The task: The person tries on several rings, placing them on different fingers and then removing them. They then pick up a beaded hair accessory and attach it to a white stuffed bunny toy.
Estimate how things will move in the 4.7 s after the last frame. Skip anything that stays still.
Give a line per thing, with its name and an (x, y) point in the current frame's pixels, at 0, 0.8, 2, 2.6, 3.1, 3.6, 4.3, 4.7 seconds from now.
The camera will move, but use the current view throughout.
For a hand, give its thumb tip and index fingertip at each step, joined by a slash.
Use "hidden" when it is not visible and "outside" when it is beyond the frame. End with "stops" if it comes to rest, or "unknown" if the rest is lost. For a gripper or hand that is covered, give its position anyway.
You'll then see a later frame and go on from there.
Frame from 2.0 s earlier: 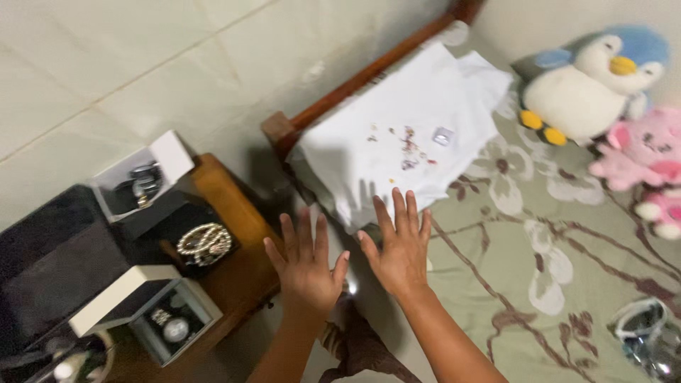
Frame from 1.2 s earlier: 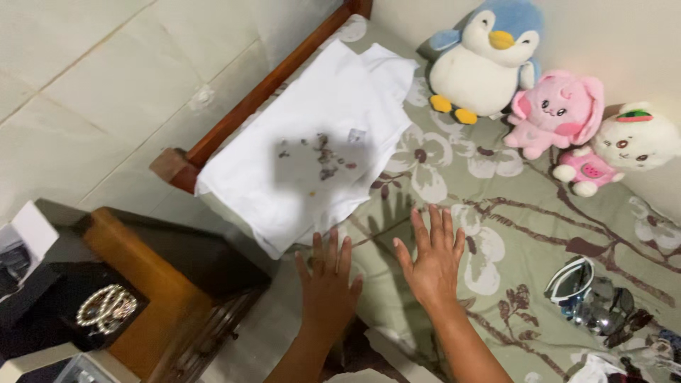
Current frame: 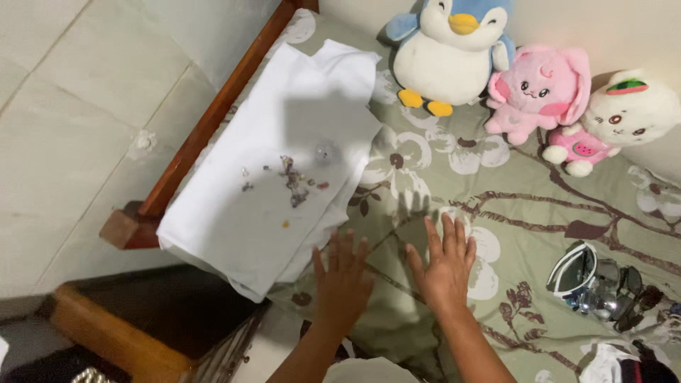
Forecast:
thin chain necklace with pink pendant: (293, 181) (293, 181) (323, 205) (316, 197) (303, 182) (304, 182) (296, 156) (286, 151)
left hand: (372, 276)/(362, 238) (296, 197)/(294, 187) (321, 211)/(324, 208) (309, 199)/(315, 201) (291, 185)/(301, 182) (258, 170)/(266, 171) (270, 198)/(271, 197) (291, 193)/(288, 174)
right hand: (409, 249)/(429, 218) (388, 223)/(403, 199) (336, 211)/(337, 197) (313, 211)/(311, 198) (317, 197)/(316, 196) (317, 194)/(314, 194) (314, 167)/(311, 168) (311, 151)/(306, 152)

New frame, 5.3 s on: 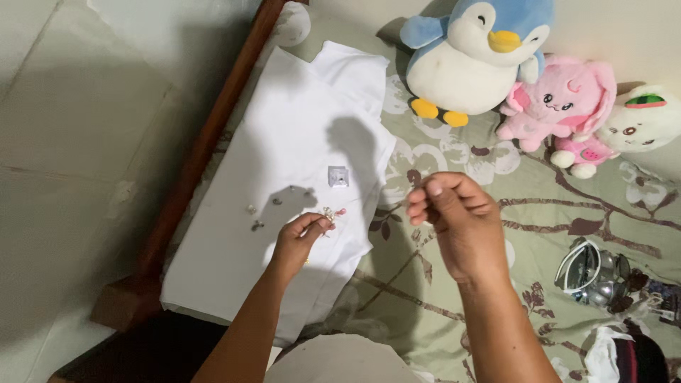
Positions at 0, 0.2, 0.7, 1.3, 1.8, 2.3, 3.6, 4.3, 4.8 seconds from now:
thin chain necklace with pink pendant: (367, 211) (381, 203) (401, 200) (386, 191) (377, 189) (323, 210) (323, 216) (324, 216) (318, 219)
purple teardrop earring: hidden hidden hidden (280, 227) (271, 218) (279, 210) (309, 214) (311, 217) (312, 224)
left hand: (324, 223)/(331, 224) (316, 222)/(322, 224) (307, 231)/(308, 226) (279, 227)/(286, 225) (264, 217)/(270, 216) (279, 208)/(281, 209) (297, 224)/(304, 216) (310, 229)/(306, 221) (316, 230)/(309, 216)
right hand: (437, 185)/(427, 185) (479, 175)/(470, 177) (553, 156)/(534, 164) (538, 137)/(526, 140) (518, 146)/(509, 149) (392, 200)/(384, 201) (332, 222)/(327, 218) (337, 221)/(331, 216) (325, 232)/(321, 229)

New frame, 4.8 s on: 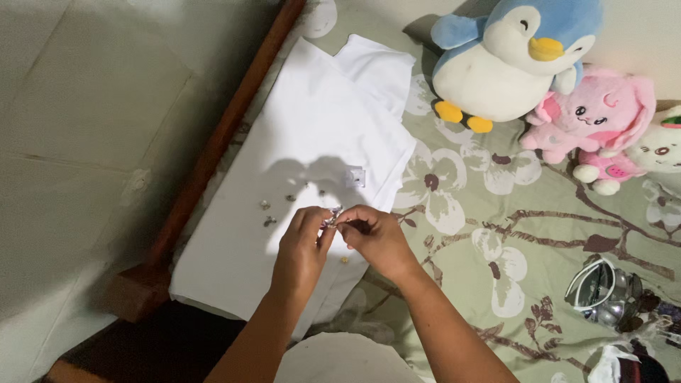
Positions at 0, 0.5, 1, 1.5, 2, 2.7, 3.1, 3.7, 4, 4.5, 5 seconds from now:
thin chain necklace with pink pendant: (335, 216) (340, 213) (340, 215) (340, 215) (346, 221) (486, 286) outside outside outside outside (664, 379)
purple teardrop earring: (329, 220) (329, 213) (334, 214) (329, 217) (340, 227) (477, 289) outside outside outside outside (655, 380)
left hand: (333, 227)/(327, 213) (327, 221)/(327, 204) (332, 225)/(335, 210) (334, 225)/(331, 207) (337, 223)/(343, 215) (472, 287)/(476, 282) outside outside outside outside (658, 375)/(665, 381)
right hand: (341, 230)/(338, 226) (351, 228)/(348, 221) (343, 229)/(340, 212) (343, 226)/(345, 218) (350, 232)/(350, 224) (486, 298)/(492, 291) outside outside outside outside outside/(670, 369)

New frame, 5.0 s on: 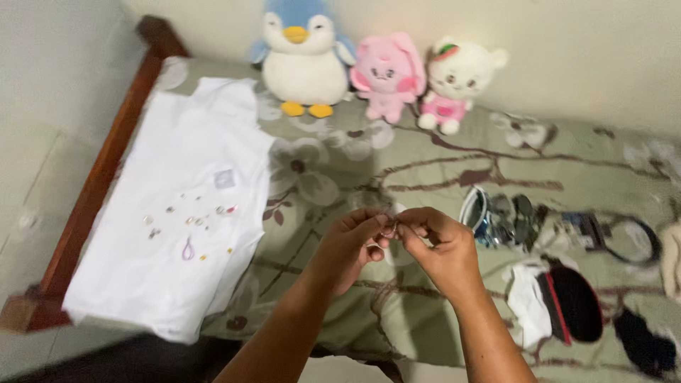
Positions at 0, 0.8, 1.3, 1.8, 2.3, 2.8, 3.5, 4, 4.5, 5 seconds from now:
thin chain necklace with pink pendant: (393, 226) (346, 242) (332, 268) (296, 275) (191, 269) (100, 234) (84, 212) (78, 199) (91, 208) outside
purple teardrop earring: (387, 229) (335, 248) (322, 281) (271, 291) (169, 275) (83, 245) (63, 218) (59, 207) (56, 203) (62, 255)
left hand: (380, 221)/(387, 225) (334, 239)/(338, 236) (322, 266)/(329, 264) (276, 273)/(281, 268) (183, 260)/(194, 254) (113, 236)/(128, 232) (99, 216)/(102, 219) (91, 207)/(98, 203) (87, 207)/(98, 202) (85, 257)/(97, 255)
right hand: (405, 230)/(403, 220) (358, 241)/(353, 229) (342, 257)/(336, 251) (319, 244)/(314, 240) (212, 258)/(205, 246) (132, 227)/(130, 222) (121, 214)/(118, 209) (118, 205)/(109, 193) (119, 190)/(118, 187) (29, 127)/(31, 129)

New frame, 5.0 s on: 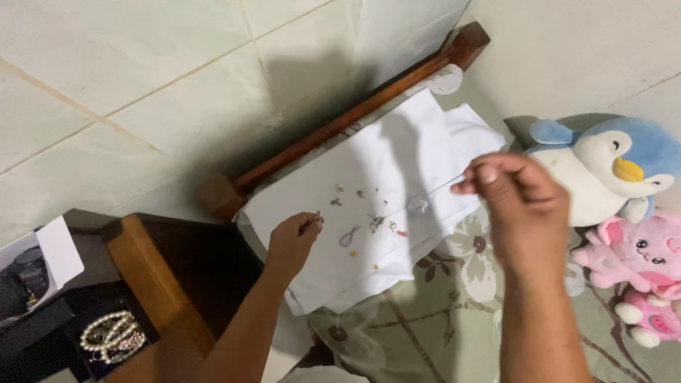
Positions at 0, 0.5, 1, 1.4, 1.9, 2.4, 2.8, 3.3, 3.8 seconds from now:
thin chain necklace with pink pendant: (410, 204) (445, 162) (451, 159) (430, 146) (407, 167) (408, 163) (405, 169) stops
purple teardrop earring: (347, 238) (347, 238) (347, 238) (347, 238) (362, 228) (354, 242) (371, 255) (381, 263) (388, 276)
purple teardrop earring: (318, 218) (325, 233) (331, 237) hidden hidden hidden (339, 231) stops
left hand: (319, 224)/(321, 225) (329, 237)/(332, 236) (325, 246)/(322, 240) (350, 236)/(346, 232) (355, 232)/(354, 231) (355, 243)/(354, 244) (368, 257)/(366, 257) (376, 261)/(372, 252) (383, 266)/(383, 268)
right hand: (486, 169)/(478, 166) (552, 114)/(539, 116) (594, 70)/(581, 87) (506, 96)/(500, 100) (437, 185)/(436, 181) (438, 171)/(439, 150) (377, 250)/(374, 250) (386, 254)/(384, 252) (391, 268)/(388, 265)

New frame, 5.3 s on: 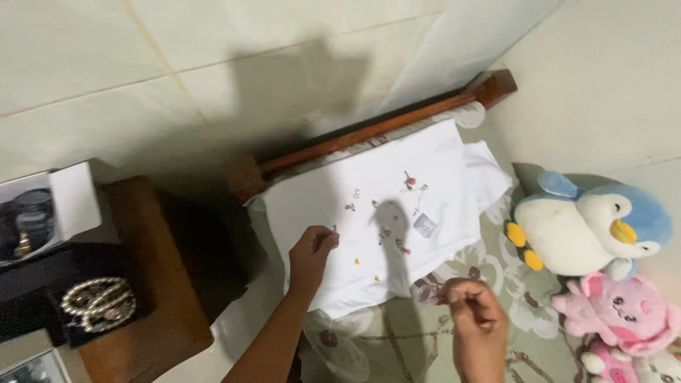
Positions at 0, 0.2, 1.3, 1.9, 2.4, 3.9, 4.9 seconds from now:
purple teardrop earring: (436, 295) (450, 294) outside outside outside outside outside
purple teardrop earring: (333, 236) (335, 230) outside outside hidden outside outside
left hand: (335, 238)/(332, 236) (332, 231)/(334, 225) outside outside outside outside outside
right hand: (452, 294)/(450, 291) (479, 296)/(481, 292) outside outside outside outside outside

